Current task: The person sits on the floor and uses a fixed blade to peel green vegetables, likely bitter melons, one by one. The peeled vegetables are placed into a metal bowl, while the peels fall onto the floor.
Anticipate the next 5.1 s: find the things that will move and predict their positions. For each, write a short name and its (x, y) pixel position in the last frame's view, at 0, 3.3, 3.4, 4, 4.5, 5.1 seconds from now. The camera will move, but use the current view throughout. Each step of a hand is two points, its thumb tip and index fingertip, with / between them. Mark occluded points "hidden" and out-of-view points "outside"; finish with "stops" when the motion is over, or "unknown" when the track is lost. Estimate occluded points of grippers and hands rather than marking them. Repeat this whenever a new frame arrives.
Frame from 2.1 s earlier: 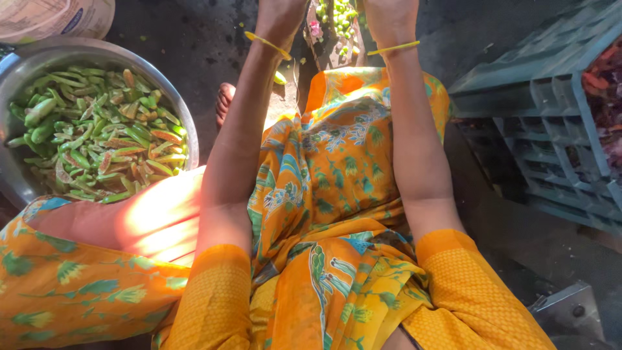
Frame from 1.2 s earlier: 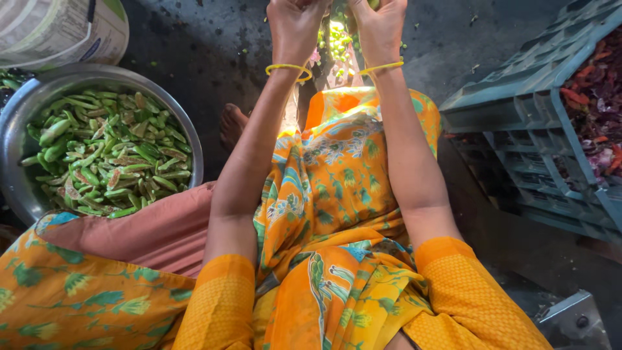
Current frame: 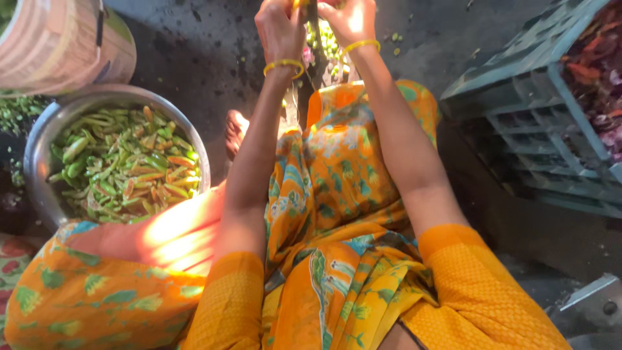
yellow-orange gourd piece: (297, 4) (294, 65) stops
left hand: (301, 7)/(294, 4) (138, 14)/(129, 3) (127, 19)/(118, 9) (97, 37)/(85, 26) (95, 41)/(81, 30) (79, 37)/(60, 26)
right hand: (319, 4)/outside (253, 74)/(249, 79) (254, 73)/(250, 78) (251, 77)/(248, 80) (250, 80)/(249, 82) (259, 84)/(256, 88)

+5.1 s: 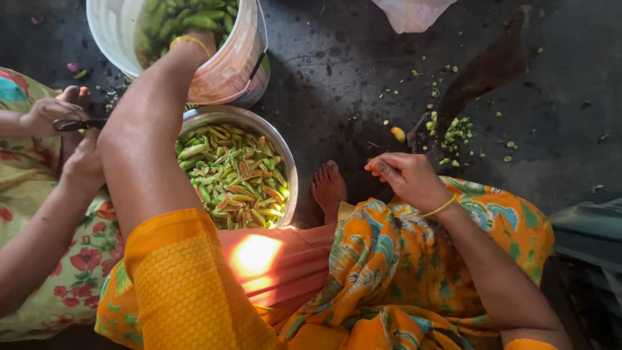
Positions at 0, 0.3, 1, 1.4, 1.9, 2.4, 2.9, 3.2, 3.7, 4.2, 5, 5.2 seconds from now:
left hand: (221, 55)/(209, 41) (218, 59)/(206, 45) (219, 67)/(206, 51) (219, 66)/(204, 47) (213, 60)/(204, 51) (209, 64)/(200, 52) (208, 68)/(199, 54) (209, 68)/(200, 54) (207, 67)/(199, 51) (199, 47)/(196, 18) outside outside
right hand: (375, 163)/(369, 163) (374, 169)/(371, 169) (372, 179)/(373, 176) (373, 179)/(372, 178) (372, 183)/(373, 182) (372, 185)/(373, 183) (373, 185)/(373, 182) (373, 186)/(374, 183) (376, 188)/(375, 182) (381, 178)/(379, 173) (380, 167)/(378, 165) (379, 168)/(377, 165)

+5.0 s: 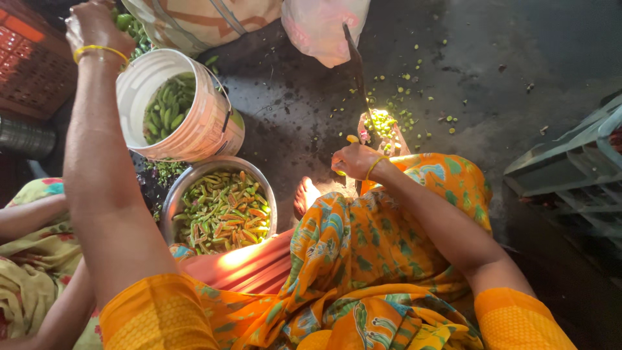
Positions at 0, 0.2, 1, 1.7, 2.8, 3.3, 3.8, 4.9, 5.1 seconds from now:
handful of green gourds: (121, 19) (96, 2) (170, 42) (317, 116) (356, 127) (338, 124) (329, 115) (329, 135) (311, 124)
small green gourd: hidden hidden hidden hidden hidden hidden hidden (336, 132) (346, 120)
left hand: (123, 34)/(112, 12) (87, 18)/(81, 1) (172, 52)/(162, 28) (330, 112)/(330, 97) (363, 141)/(363, 118) (342, 109)/(342, 104) (343, 109)/(335, 104) (331, 114)/(332, 111) (332, 109)/(321, 111)
right hand: (335, 166)/(336, 166) (335, 167)/(335, 166) (336, 165)/(335, 163) (338, 121)/(333, 122) (359, 110)/(356, 103) (389, 88)/(390, 73) (348, 118)/(347, 109) (342, 129)/(334, 123) (356, 114)/(346, 109)

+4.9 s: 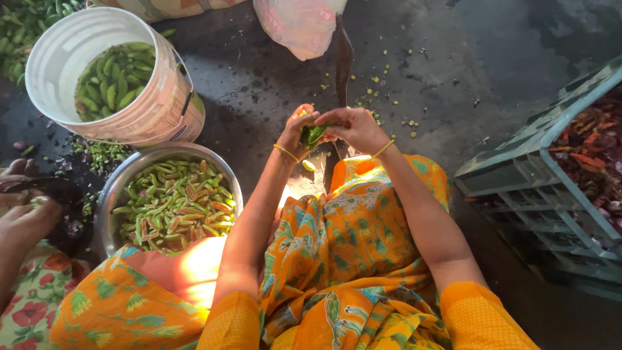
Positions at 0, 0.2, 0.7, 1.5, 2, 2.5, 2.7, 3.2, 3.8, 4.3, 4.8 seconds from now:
handful of green gourds: (310, 134) (293, 120) (312, 102) hidden hidden (327, 108) (315, 108) (322, 101) (321, 103) (321, 108) (324, 101)
small green gourd: (318, 131) (330, 120) (335, 101) (333, 94) (340, 93) (336, 106) (331, 94) (339, 94) (336, 95) (340, 108) (346, 92)
left hand: (314, 112)/(315, 110) (317, 108)/(304, 108) (333, 105)/(328, 98) (331, 98)/(328, 89) (334, 97)/(332, 89) (341, 108)/(331, 105) (334, 101)/(331, 95) (343, 96)/(340, 91) (337, 98)/(331, 90) (340, 112)/(329, 99) (346, 98)/(344, 88)
right hand: (327, 129)/(319, 122) (340, 116)/(331, 109) (342, 101)/(340, 90) (348, 88)/(348, 81) (352, 89)/(350, 85) (350, 101)/(351, 93) (351, 103)/(350, 100) (352, 96)/(350, 89) (350, 96)/(347, 90) (351, 99)/(351, 90) (352, 96)/(352, 86)

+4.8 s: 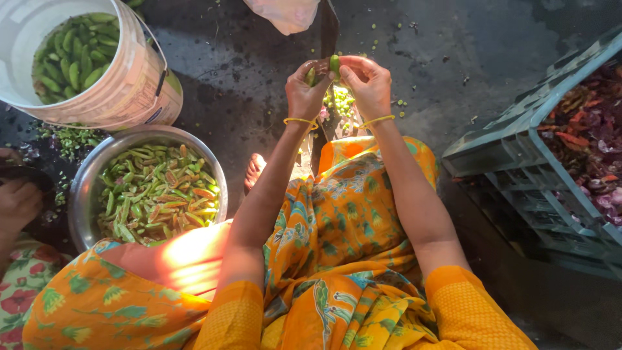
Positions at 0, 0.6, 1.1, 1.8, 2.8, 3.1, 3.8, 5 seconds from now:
small green gourd: (334, 65) (339, 63) (334, 68) (328, 72) (331, 65) (330, 65) (333, 58) (328, 80)
left hand: (334, 72)/(332, 61) (332, 71)/(327, 66) (329, 75)/(325, 72) (328, 73)/(324, 74) (332, 76)/(329, 70) (330, 73)/(328, 64) (331, 66)/(325, 57) (327, 83)/(320, 83)
right hand: (340, 70)/(341, 59) (342, 69)/(343, 56) (339, 71)/(338, 62) (335, 69)/(332, 63) (335, 67)/(334, 58) (334, 67)/(332, 56) (336, 63)/(335, 48) (335, 75)/(333, 72)

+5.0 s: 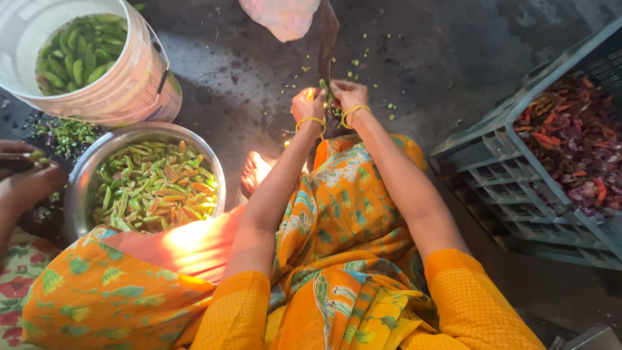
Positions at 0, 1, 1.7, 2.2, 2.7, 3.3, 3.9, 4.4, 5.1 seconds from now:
small green gourd: (325, 89) (339, 99) (343, 98) (328, 99) (354, 75) (348, 78) (346, 78) (345, 80) (210, 150)
small green gourd: hidden hidden hidden hidden (330, 82) (326, 80) (322, 80) (319, 89) (319, 91)
left hand: (324, 92)/(318, 92) (334, 97)/(329, 96) (333, 92)/(327, 93) (295, 80)/(300, 87) (326, 84)/(327, 83) (324, 86)/(318, 75) (321, 84)/(318, 75) (317, 80)/(316, 79) (310, 88)/(313, 78)
right hand: (331, 86)/(329, 83) (340, 82)/(331, 95) (337, 80)/(328, 82) (311, 108)/(317, 102) (338, 73)/(342, 72) (334, 78)/(331, 74) (329, 78)/(327, 74) (329, 81)/(326, 75) (239, 100)/(235, 75)

